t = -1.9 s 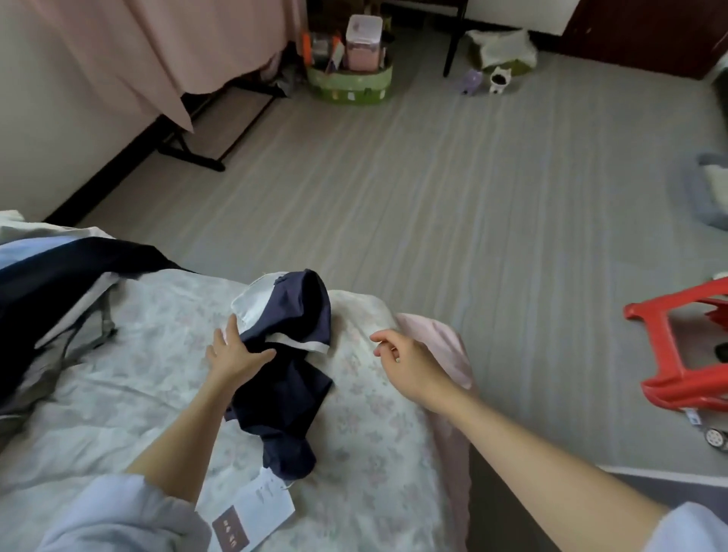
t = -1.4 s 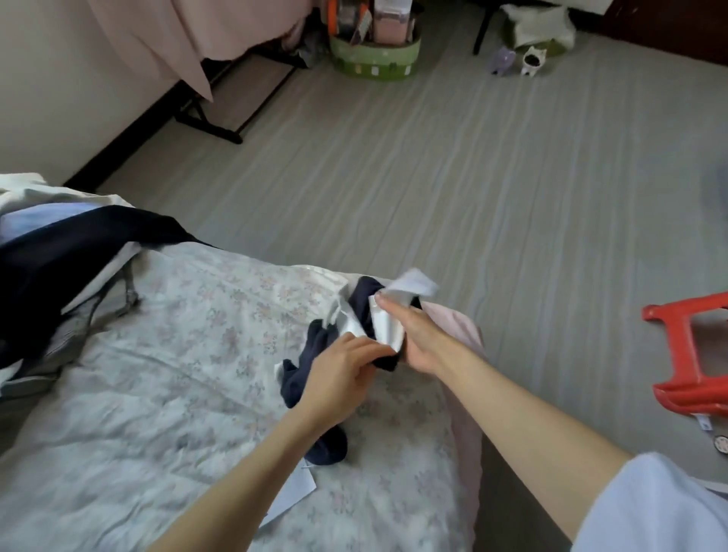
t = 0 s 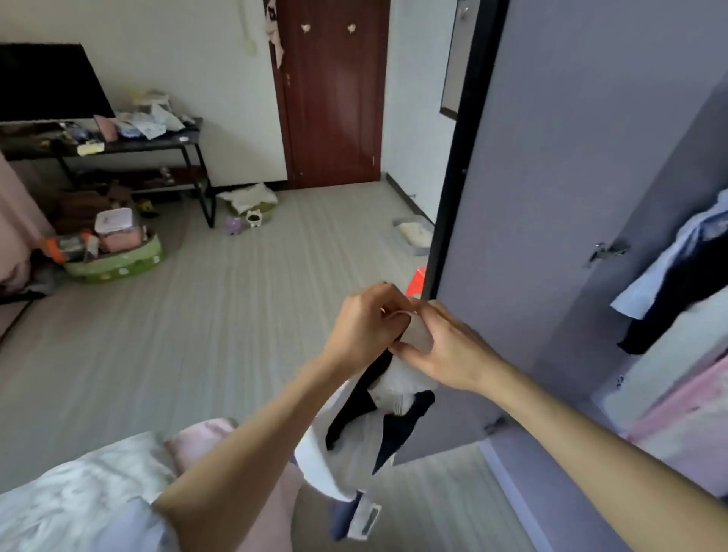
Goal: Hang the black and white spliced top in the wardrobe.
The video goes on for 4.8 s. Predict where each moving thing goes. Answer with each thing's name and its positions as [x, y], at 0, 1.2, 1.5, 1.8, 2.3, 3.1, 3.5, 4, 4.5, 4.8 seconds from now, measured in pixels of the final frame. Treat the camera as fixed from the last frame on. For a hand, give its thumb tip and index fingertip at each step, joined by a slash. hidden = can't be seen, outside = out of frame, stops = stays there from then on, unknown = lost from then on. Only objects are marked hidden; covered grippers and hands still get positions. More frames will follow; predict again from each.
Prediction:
black top with white collar: [370, 419] outside outside outside outside outside outside outside outside outside
left hand: [394, 317]/[407, 313] outside outside outside outside outside outside outside outside outside
right hand: [389, 337]/[395, 296] outside outside outside outside outside outside outside outside outside

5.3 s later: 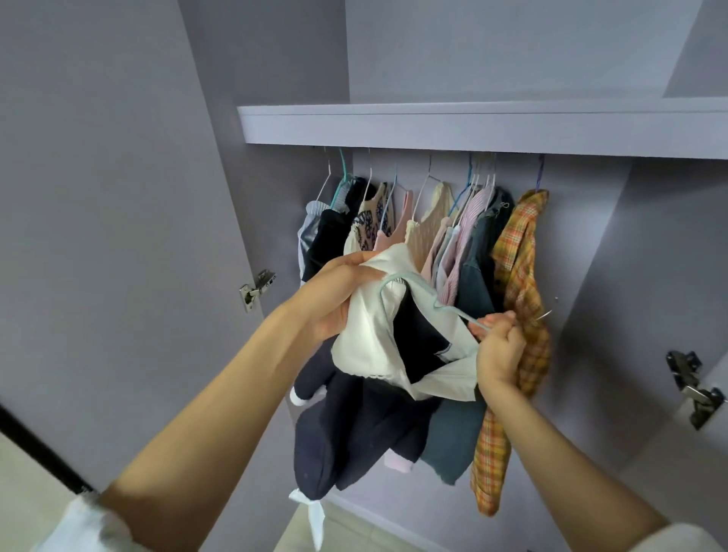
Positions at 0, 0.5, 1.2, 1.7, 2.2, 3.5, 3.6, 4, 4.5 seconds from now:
black top with white collar: [375, 381] [398, 378] [403, 377] [391, 368] [375, 366] [393, 368] [396, 371] [422, 389] [378, 385]
white wire hanger: [449, 324] [437, 315] [432, 306] [415, 312] [408, 309] [448, 310] [449, 313] [439, 323] [421, 310]
left hand: [387, 281]/[400, 264] [311, 292]/[314, 288] [306, 300]/[308, 294] [282, 296]/[286, 299] [276, 289]/[278, 294] [272, 301]/[273, 299] [274, 300]/[280, 294] [396, 315]/[397, 293] [379, 296]/[382, 294]
right hand: [510, 312]/[481, 316] [500, 271]/[489, 275] [495, 259]/[487, 269] [454, 278]/[454, 286] [442, 283]/[441, 291] [476, 286]/[468, 298] [481, 292]/[472, 305] [452, 293]/[445, 303] [445, 328]/[451, 310]

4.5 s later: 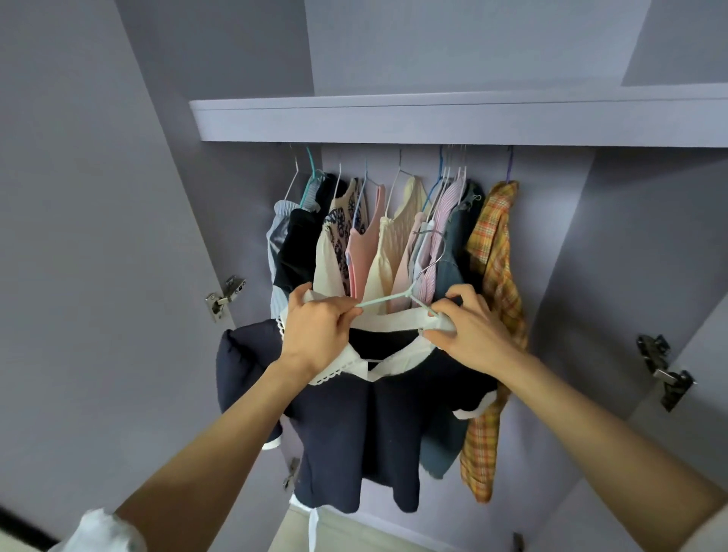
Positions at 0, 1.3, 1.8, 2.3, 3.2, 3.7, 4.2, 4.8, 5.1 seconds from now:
black top with white collar: [358, 393] [344, 377] [431, 400] [406, 371] [655, 526] [613, 434] [548, 327] [539, 278] [532, 271]
white wire hanger: [398, 313] [367, 292] [434, 305] [415, 285] [581, 365] [609, 301] [559, 236] [540, 194] [535, 192]
left hand: [354, 300]/[357, 297] [319, 278]/[320, 279] [389, 292]/[394, 287] [370, 282]/[376, 271] [515, 336]/[521, 338] [513, 290]/[522, 272] [516, 281]/[521, 256] [501, 281]/[516, 253] [496, 285]/[508, 258]
right hand: [424, 329]/[430, 309] [446, 315]/[448, 325] [565, 370]/[557, 360] [619, 398]/[598, 372] [659, 399]/[695, 411] [653, 338]/[660, 351] [576, 280]/[584, 276] [543, 227]/[553, 220] [541, 268]/[545, 248]

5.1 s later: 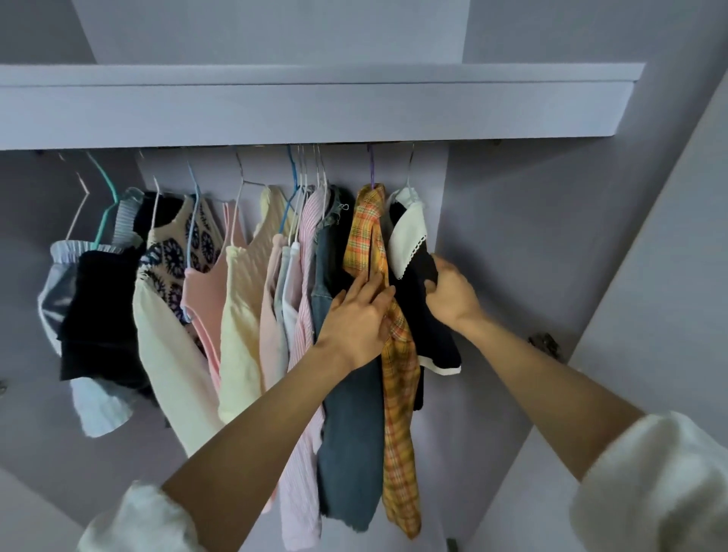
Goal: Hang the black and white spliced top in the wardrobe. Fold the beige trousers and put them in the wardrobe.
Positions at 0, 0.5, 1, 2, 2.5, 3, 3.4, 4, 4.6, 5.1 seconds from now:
left hand: [385, 314]/[392, 278] [248, 479]/[252, 437] unknown
right hand: [427, 282]/[427, 257] [319, 475]/[312, 465] outside unknown

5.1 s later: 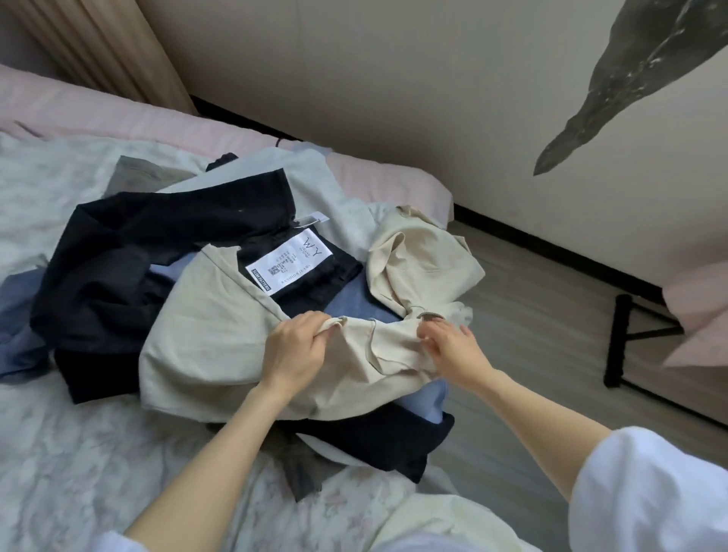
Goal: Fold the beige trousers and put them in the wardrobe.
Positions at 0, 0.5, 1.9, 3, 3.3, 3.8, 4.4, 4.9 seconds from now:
beige cargo trousers: [347, 359] [295, 286] [624, 540] outside outside hidden hidden hidden
left hand: [332, 321]/[331, 327] [227, 276]/[199, 235] outside unknown
right hand: [422, 340]/[416, 334] [341, 266]/[329, 253] outside unknown

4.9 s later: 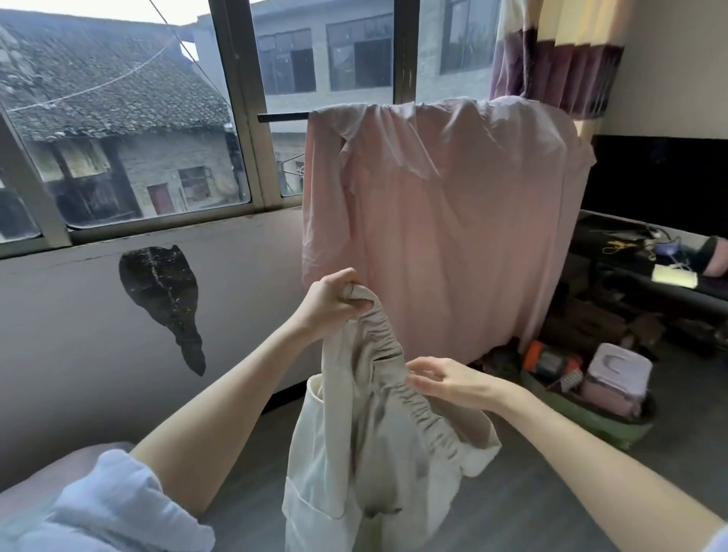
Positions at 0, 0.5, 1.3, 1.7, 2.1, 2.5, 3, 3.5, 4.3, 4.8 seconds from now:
beige cargo trousers: [375, 444] [295, 438] [360, 438] [377, 455] [350, 448] [331, 473] outside outside hidden hidden
left hand: [367, 305]/[360, 299] [257, 309]/[248, 299] [290, 351]/[286, 353] [352, 335]/[354, 343] [302, 325]/[343, 335] [285, 426]/[256, 303] [367, 482]/[337, 432] unknown
right hand: [403, 382]/[399, 374] [375, 379]/[388, 385] [389, 326]/[398, 335] [361, 323]/[355, 327] [342, 345]/[347, 314] [335, 352]/[322, 345] [386, 404]/[380, 370] outside unknown

